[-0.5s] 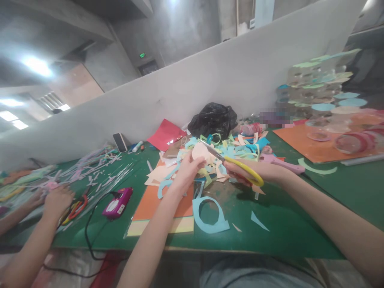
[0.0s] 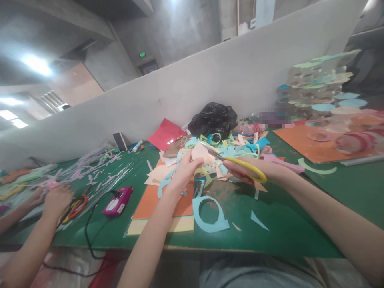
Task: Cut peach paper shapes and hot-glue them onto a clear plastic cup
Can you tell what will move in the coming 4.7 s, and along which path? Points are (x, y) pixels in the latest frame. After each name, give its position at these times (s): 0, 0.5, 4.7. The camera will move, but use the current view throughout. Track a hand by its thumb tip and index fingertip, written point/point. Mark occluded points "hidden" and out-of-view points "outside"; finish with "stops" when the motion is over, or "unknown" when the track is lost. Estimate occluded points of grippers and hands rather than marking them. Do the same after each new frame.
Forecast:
right hand: (223, 165)/(244, 177) (221, 166)/(244, 176) (222, 159)/(240, 171)

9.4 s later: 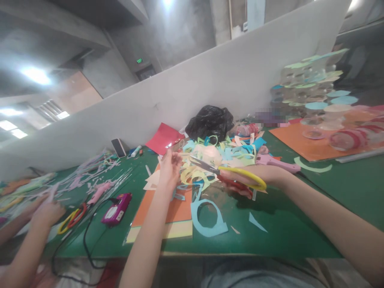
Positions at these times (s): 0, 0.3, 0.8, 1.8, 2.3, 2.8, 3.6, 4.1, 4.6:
red and yellow scissors: hidden (228, 178) (215, 187) (218, 189) stops
peach paper circle: (181, 154) (181, 154) (192, 144) hidden hidden hidden (209, 155) (209, 154) hidden
curved peach paper offcut: (210, 154) (210, 154) (210, 154) hidden hidden hidden hidden hidden (203, 132)
left hand: (171, 149)/(174, 154) (170, 147)/(176, 156) (189, 141)/(192, 148) (205, 165)/(206, 170) (203, 145)/(205, 149) (206, 154)/(208, 160) (205, 158)/(205, 164) (205, 157)/(205, 164) (209, 159)/(209, 165)

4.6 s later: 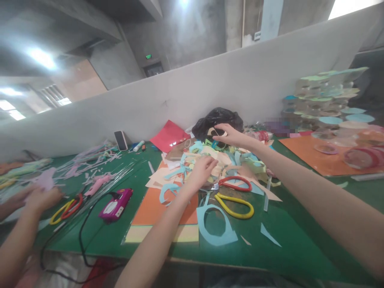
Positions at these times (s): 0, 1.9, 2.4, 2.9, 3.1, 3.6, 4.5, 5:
peach paper circle: hidden (308, 123) (313, 123) (321, 124) stops
curved peach paper offcut: (214, 132) (219, 141) stops
left hand: (217, 161)/(216, 167) (212, 157)/(215, 157) (217, 157)/(219, 159) (215, 156)/(218, 157) (222, 161)/(223, 162) (229, 168)/(227, 170) (230, 174)/(223, 174) (186, 147)/(186, 151)
right hand: (215, 137)/(215, 128) (299, 123)/(302, 122) unknown

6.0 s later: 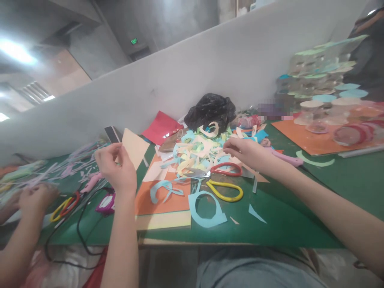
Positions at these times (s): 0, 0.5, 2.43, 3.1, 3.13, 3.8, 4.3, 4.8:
peach paper sheet: (134, 149) (196, 145) (217, 153) (218, 156) (218, 156) (213, 158) (213, 155) (221, 156)
left hand: (122, 149)/(123, 146) (180, 138)/(179, 136) (214, 151)/(212, 154) (211, 153)/(216, 149) (211, 153)/(216, 150) (210, 149)/(213, 149) (218, 152)/(216, 158) (221, 157)/(220, 162)
right hand: (226, 150)/(226, 153) (226, 150)/(228, 152) (221, 143)/(218, 155) (223, 147)/(220, 145) (224, 147)/(220, 145) (226, 152)/(217, 154) (226, 151)/(217, 152) (223, 150)/(219, 149)

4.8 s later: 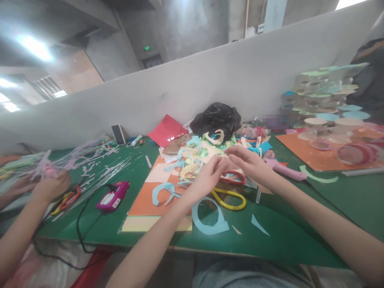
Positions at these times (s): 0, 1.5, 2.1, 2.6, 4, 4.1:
right hand: (229, 157)/(225, 156) (229, 156)/(230, 160) (229, 157)/(231, 161) (229, 155)/(231, 160) (228, 158)/(234, 168) (226, 160)/(234, 171)

